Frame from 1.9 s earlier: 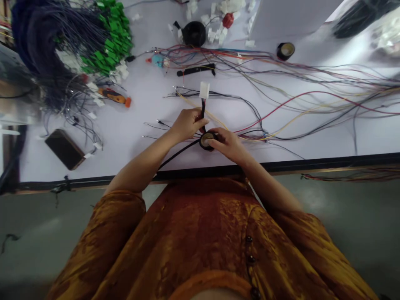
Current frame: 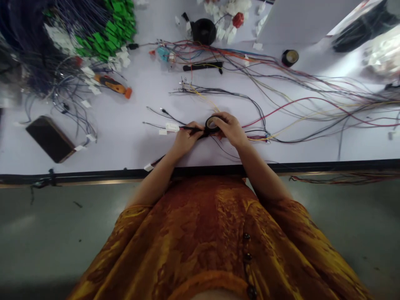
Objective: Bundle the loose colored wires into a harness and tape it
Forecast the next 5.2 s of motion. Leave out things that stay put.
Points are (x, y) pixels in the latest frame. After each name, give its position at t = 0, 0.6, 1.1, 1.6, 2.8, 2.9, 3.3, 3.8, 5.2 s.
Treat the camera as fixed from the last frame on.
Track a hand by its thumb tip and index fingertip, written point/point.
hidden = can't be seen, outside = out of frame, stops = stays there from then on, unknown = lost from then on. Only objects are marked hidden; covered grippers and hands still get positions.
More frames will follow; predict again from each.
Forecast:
black electrical tape roll: (213, 125) (213, 136) (198, 116) (215, 123) (245, 111) stops
colored wire harness with white connectors: (201, 132) (203, 131) (207, 131) (205, 130) (200, 133) (199, 134) (197, 140) (199, 141) (202, 141)
left hand: (202, 132)/(203, 130) (204, 124)/(204, 124) (209, 123)/(210, 124) (202, 126)/(203, 129) (195, 122)/(197, 130) (187, 119)/(190, 127) (176, 147)/(175, 146) (175, 144)/(183, 142) (164, 120)/(160, 117)
right hand: (213, 119)/(212, 118) (209, 137)/(212, 128) (198, 146)/(199, 133) (210, 132)/(212, 130) (202, 133)/(200, 134) (201, 133)/(200, 136) (204, 140)/(199, 135) (209, 130)/(205, 126) (225, 130)/(225, 131)

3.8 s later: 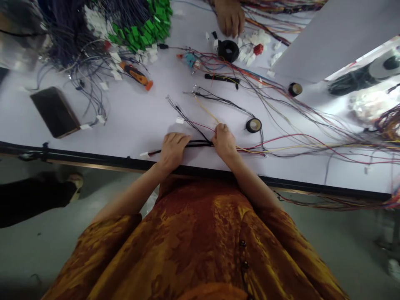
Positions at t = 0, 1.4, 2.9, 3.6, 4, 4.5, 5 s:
colored wire harness with white connectors: (206, 143) (211, 143) (200, 141) (201, 140) (197, 141) (192, 142) (198, 141)
left hand: (185, 142)/(192, 142) (183, 117)/(177, 113) (174, 121)/(173, 122) (173, 124)/(173, 120) (178, 129)/(179, 125) (177, 127)/(180, 123) (177, 121)/(174, 121)
right hand: (217, 135)/(214, 131) (233, 138)/(233, 139) (185, 120)/(187, 123) (186, 125)/(189, 130) (188, 130)/(189, 135) (184, 127)/(188, 134) (200, 133)/(199, 137)

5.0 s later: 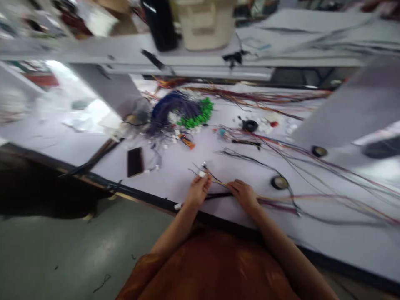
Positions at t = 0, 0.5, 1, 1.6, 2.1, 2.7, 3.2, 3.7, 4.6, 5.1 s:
black electrical tape roll: (279, 182) (280, 183) (224, 171) (218, 173) (220, 175) (228, 178) (246, 176) (242, 176) (242, 187) (236, 192)
colored wire harness with white connectors: (225, 193) (237, 192) (232, 190) (220, 188) (224, 189) (230, 190) (238, 187) (243, 188) (236, 185) (242, 189)
left hand: (211, 175)/(207, 174) (209, 174)/(206, 173) (208, 172)/(209, 172) (211, 171)/(211, 170) (211, 169)/(210, 169) (216, 166)/(213, 169) (224, 173)/(220, 165) (241, 175)/(238, 177) (230, 160)/(227, 167) (246, 180)/(242, 188)
right hand: (227, 185)/(226, 189) (280, 181)/(281, 177) (225, 169)/(225, 165) (218, 190)/(218, 189) (223, 195)/(222, 184) (229, 196)/(226, 190) (247, 171)/(243, 167) (241, 178)/(240, 175) (246, 192)/(243, 180) (239, 193)/(238, 188)

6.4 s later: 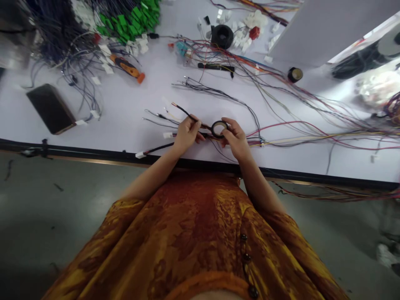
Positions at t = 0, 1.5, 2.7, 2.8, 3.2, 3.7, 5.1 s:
black electrical tape roll: (219, 129) (216, 137) (244, 117) stops
colored wire harness with white connectors: (206, 133) (205, 135) (198, 140) (198, 141) (202, 140) (200, 136) (209, 139)
left hand: (203, 119)/(199, 123) (207, 135)/(202, 135) (189, 143)/(187, 137) (188, 145)/(189, 136) (186, 141)/(192, 138) (191, 138)/(195, 137) (209, 142)/(212, 138)
right hand: (220, 130)/(221, 120) (211, 137)/(208, 133) (203, 138)/(202, 140) (202, 139)/(200, 140) (212, 121)/(208, 118) (199, 123)/(198, 124) (259, 142)/(258, 132)

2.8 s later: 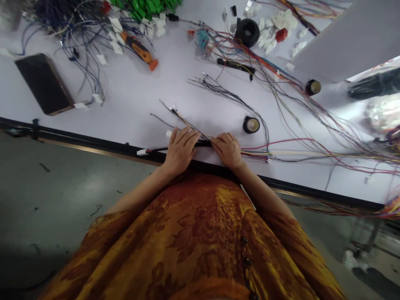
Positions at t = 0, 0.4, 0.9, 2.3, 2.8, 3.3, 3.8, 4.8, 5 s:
colored wire harness with white connectors: (208, 143) (211, 143) (210, 137) (218, 142) (223, 142) (216, 137) (221, 135) (230, 128) (217, 137)
left hand: (197, 146)/(200, 138) (195, 142)/(200, 139) (200, 139)/(204, 138) (218, 145)/(220, 141) (218, 145)/(217, 138) (211, 138)/(208, 138) (220, 137)/(211, 141) (225, 134)/(225, 133) (215, 140)/(215, 139)
right hand: (212, 142)/(209, 142) (224, 124)/(220, 120) (210, 124)/(208, 125) (267, 151)/(267, 141) (264, 159)/(259, 157) (233, 158)/(227, 150) (233, 154)/(231, 150) unknown

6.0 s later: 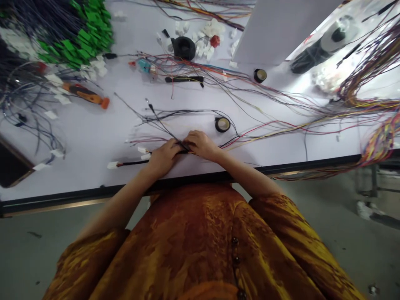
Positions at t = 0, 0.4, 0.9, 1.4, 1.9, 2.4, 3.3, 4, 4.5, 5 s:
bunch of thin black wires: (197, 111) (197, 111) (197, 111) (204, 110) (222, 92) (271, 157) (248, 157) stops
left hand: (180, 154)/(184, 151) (179, 151)/(181, 151) (174, 152)/(174, 146) (173, 150)/(167, 144) (183, 151)/(185, 146) (182, 150)/(184, 145) (181, 152)/(182, 146) (188, 139)/(186, 130) (233, 113)/(239, 104) (200, 47)/(198, 50)
right hand: (188, 145)/(183, 146) (186, 150)/(186, 146) (186, 147)/(186, 144) (202, 127)/(199, 121) (232, 97)/(230, 94) (298, 162)/(302, 163) (259, 111)/(254, 113) (255, 100)/(254, 95) (258, 91)/(255, 95) (395, 83)/(390, 91)

